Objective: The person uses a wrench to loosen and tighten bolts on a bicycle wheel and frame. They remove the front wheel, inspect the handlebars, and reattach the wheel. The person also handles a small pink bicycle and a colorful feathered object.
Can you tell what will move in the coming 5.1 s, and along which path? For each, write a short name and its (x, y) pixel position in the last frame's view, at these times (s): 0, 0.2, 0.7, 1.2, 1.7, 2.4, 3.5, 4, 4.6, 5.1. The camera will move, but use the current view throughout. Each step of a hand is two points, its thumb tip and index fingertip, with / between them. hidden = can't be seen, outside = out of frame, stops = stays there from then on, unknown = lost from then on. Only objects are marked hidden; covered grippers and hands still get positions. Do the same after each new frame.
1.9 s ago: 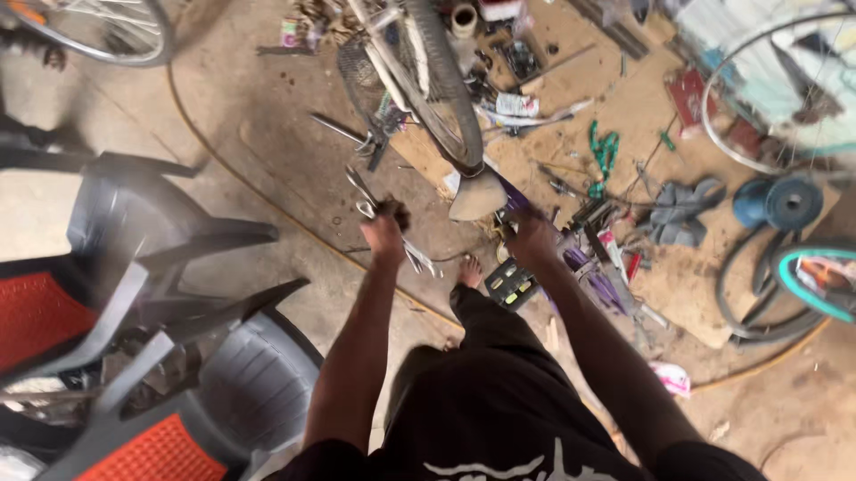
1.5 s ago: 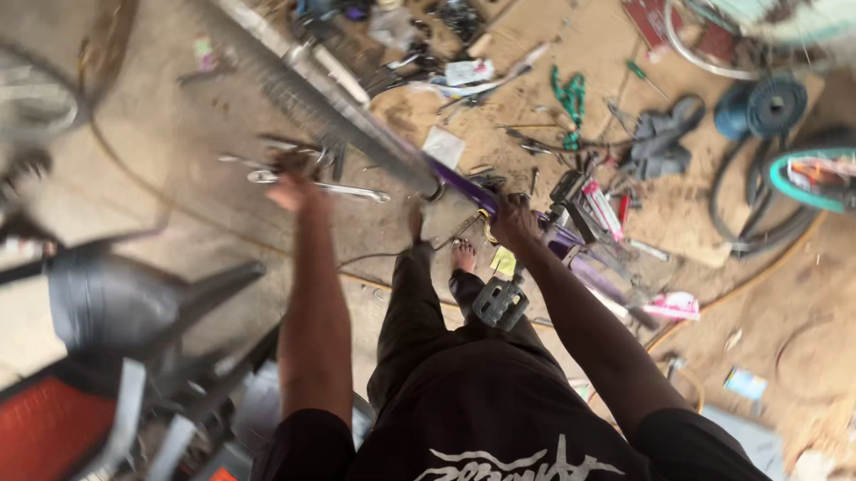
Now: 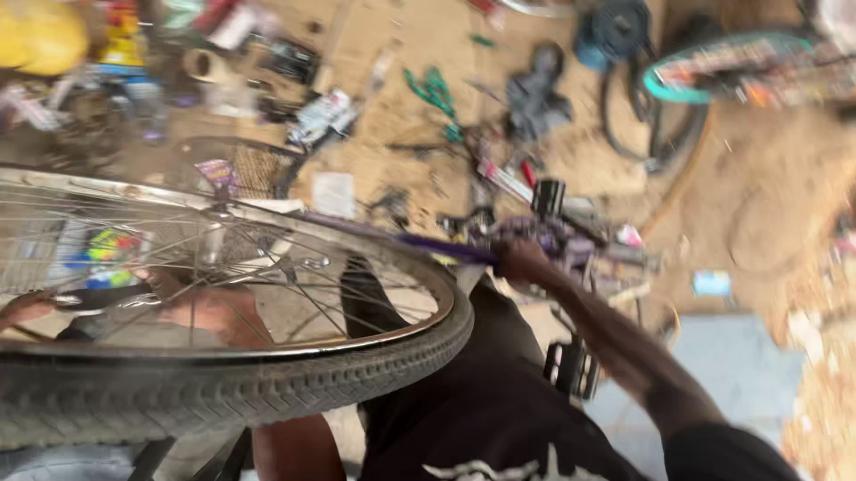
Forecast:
purple bicycle with black basket: (448, 249) (487, 240) (519, 237) (546, 235) (607, 221) (692, 182) (681, 173) stops
bunch of steel wrenches: (194, 287) (259, 267) (353, 214) (369, 192) (498, 201) (644, 154) (560, 321) (538, 298) (537, 289) (538, 286)
left hand: (164, 284)/(135, 274) (268, 242)/(234, 246) (334, 191)/(324, 209) (349, 175)/(351, 167) (475, 214)/(481, 175) (651, 120)/(628, 127) (546, 281)/(542, 286) (531, 274)/(535, 279) (539, 276)/(542, 278) (542, 272)/(543, 276)
right hand: (497, 273)/(487, 244) (552, 269)/(543, 246) (576, 266)/(571, 254) (604, 254)/(595, 240) (674, 237)/(667, 224) (782, 194)/(775, 180) (648, 286)/(645, 281) (556, 201)/(561, 196) (531, 190)/(538, 186) (528, 170)/(534, 163)

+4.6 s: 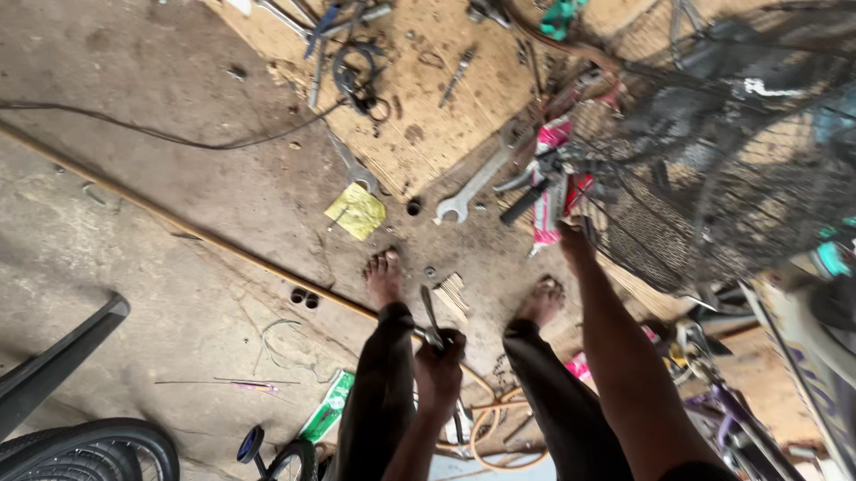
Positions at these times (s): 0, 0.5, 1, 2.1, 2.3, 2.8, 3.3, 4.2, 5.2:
bunch of steel wrenches: (443, 354) (447, 351) (447, 355) (311, 175) (321, 193) (298, 241) (313, 197) (326, 169) (362, 174)
red screwdriver: (576, 194) (587, 189) (496, 319) (345, 164) (354, 189) (329, 237) (349, 198) (361, 167) (386, 137)
green-handled screwdriver: outside outside outside outside outside outside outside (706, 47) outside
small steel wrench: hidden hidden outside outside (685, 1) outside hidden hidden hidden
left hand: (461, 339)/(462, 344) (470, 339)/(467, 343) (465, 323)/(474, 327) (371, 187)/(332, 153) (388, 211)/(360, 179) (364, 259)/(339, 234) (380, 222)/(355, 190) (395, 188)/(370, 157) (422, 155)/(401, 162)
right hand: (554, 206)/(565, 207) (580, 178)/(595, 176) (489, 330)/(491, 312) (629, 15)/(640, 4) (669, 30)/(690, 8) outside (698, 44)/(738, 10) (671, 70)/(681, 73) outside

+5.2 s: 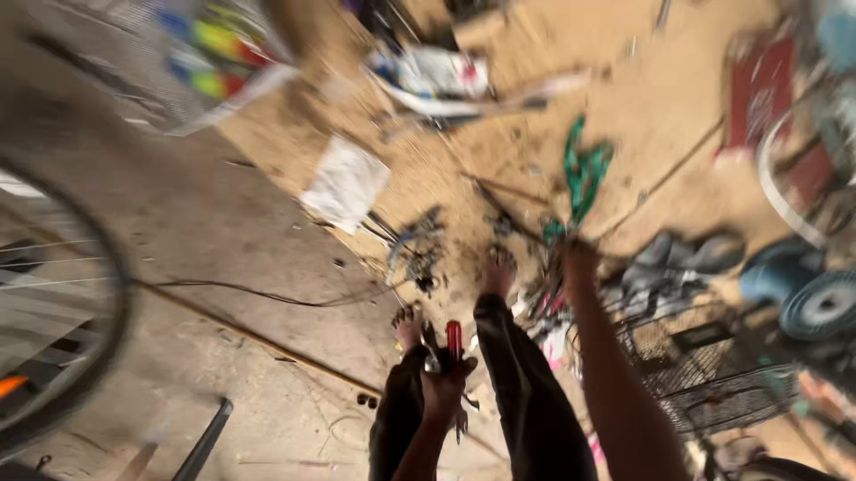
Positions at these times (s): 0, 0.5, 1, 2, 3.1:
bunch of steel wrenches: (440, 367) (410, 363) (419, 364) (399, 357) (385, 329)
red screwdriver: (453, 342) (347, 393) outside outside (316, 357)
green-handled screwdriver: (555, 234) (365, 382) hidden hidden (181, 457)
left hand: (476, 356)/(463, 359) (414, 401)/(416, 400) (392, 477)/outside outside (327, 422)/(307, 395)
right hand: (561, 238)/(567, 232) (419, 393)/(424, 392) (396, 430)/(389, 410) (376, 479)/(355, 441) (303, 391)/(286, 387)

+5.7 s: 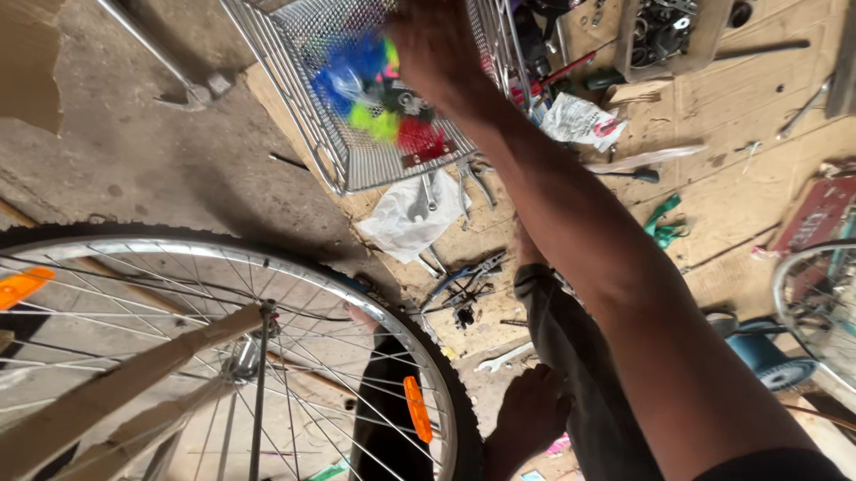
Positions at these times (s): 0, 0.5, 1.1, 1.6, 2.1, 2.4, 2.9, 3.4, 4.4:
red screwdriver: (548, 77) (548, 77) (548, 77) (548, 77) (537, 83) (555, 164) (321, 72) (427, 46) hidden
SBR printed packets: (401, 87) (489, 242) (488, 218) (470, 233) (441, 222) stops
blue, green and red feathered decoration: (374, 64) (547, 294) (540, 247) (521, 254) (511, 183) stops
black and silver bicycle bell: hidden (344, 66) (344, 66) (344, 66) (344, 66) (344, 66) (335, 60) (403, 83) hidden
small clear plastic wrapper: hidden (344, 66) (344, 66) (344, 66) (344, 66) (344, 66) (335, 60) (399, 83) hidden
left hand: (570, 402)/(562, 379) (575, 396)/(571, 380) (571, 393)/(568, 375) (565, 388)/(562, 376) (549, 357)/(516, 325) (555, 355)/(527, 326) (565, 375)/(555, 356) (571, 385)/(567, 369) unknown
right hand: (394, 27)/(386, 31) (522, 288)/(535, 303) (519, 231)/(523, 224) (499, 245)/(521, 219) (517, 72)/(527, 76) (541, 150)/(559, 142) (352, 84)/(316, 57) (398, 121)/(388, 65) unknown

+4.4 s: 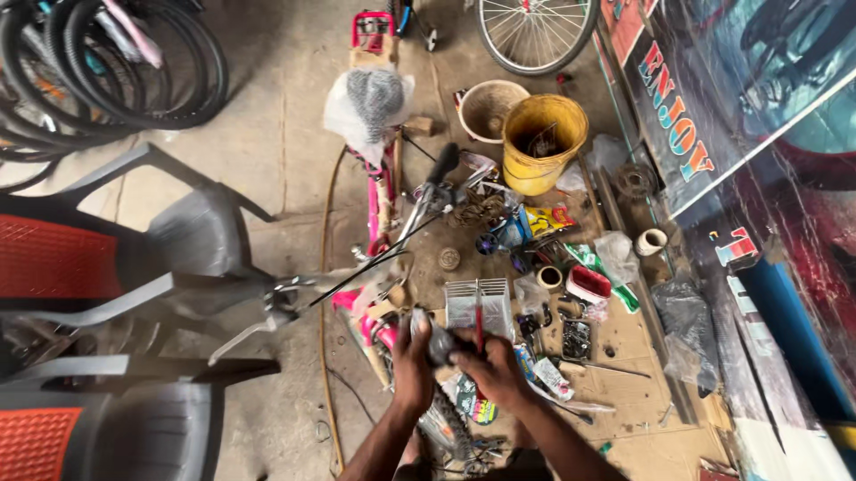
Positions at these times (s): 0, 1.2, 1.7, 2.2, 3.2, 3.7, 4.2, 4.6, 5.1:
red screwdriver: (479, 331) (478, 413) (475, 403) (439, 449) outside outside outside (282, 478) (286, 460)
black and silver bicycle bell: (439, 343) (417, 392) (431, 391) (421, 415) outside outside (242, 463) (265, 442) (266, 447)
small clear plastic wrapper: (436, 341) (460, 384) (475, 384) (494, 406) (327, 366) stops
left hand: (419, 329)/(426, 317) (408, 372)/(424, 384) (428, 371)/(427, 380) (412, 423)/(412, 401) outside/(355, 477) outside (221, 434)/(254, 438) (244, 414)/(257, 416) (253, 431)/(269, 443)
right hand: (455, 357)/(446, 339) (459, 397)/(457, 383) (458, 388)/(456, 380) (467, 386)/(434, 387) (394, 475)/(383, 451) outside outside/(260, 461) (263, 460)/(275, 450) (275, 463)/(288, 462)

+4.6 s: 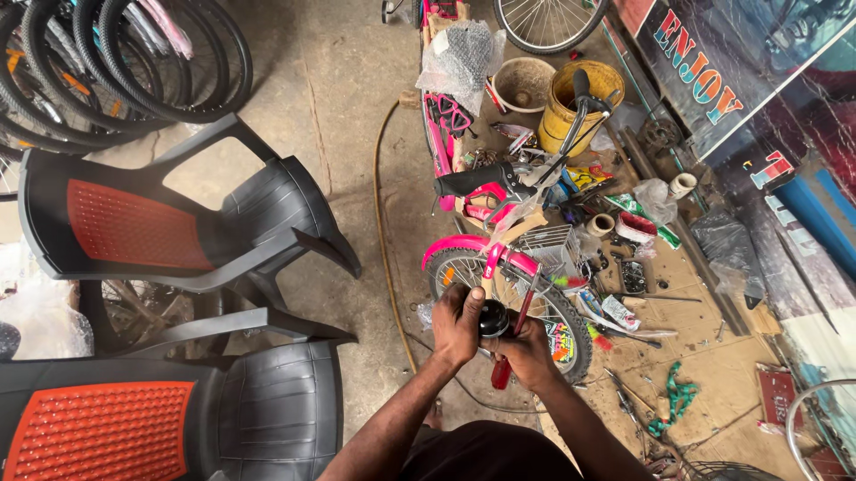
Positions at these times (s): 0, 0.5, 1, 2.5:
red screwdriver: (510, 350) (509, 335) (522, 330) (564, 381)
black and silver bicycle bell: (491, 319) (492, 324) (485, 338) (452, 296)
left hand: (481, 289)/(468, 306) (490, 304)/(483, 327) (487, 322)/(490, 336) (486, 301)/(447, 271)
right hand: (482, 342)/(487, 335) (496, 341)/(504, 341) (505, 336)/(506, 345) (569, 425)/(573, 371)

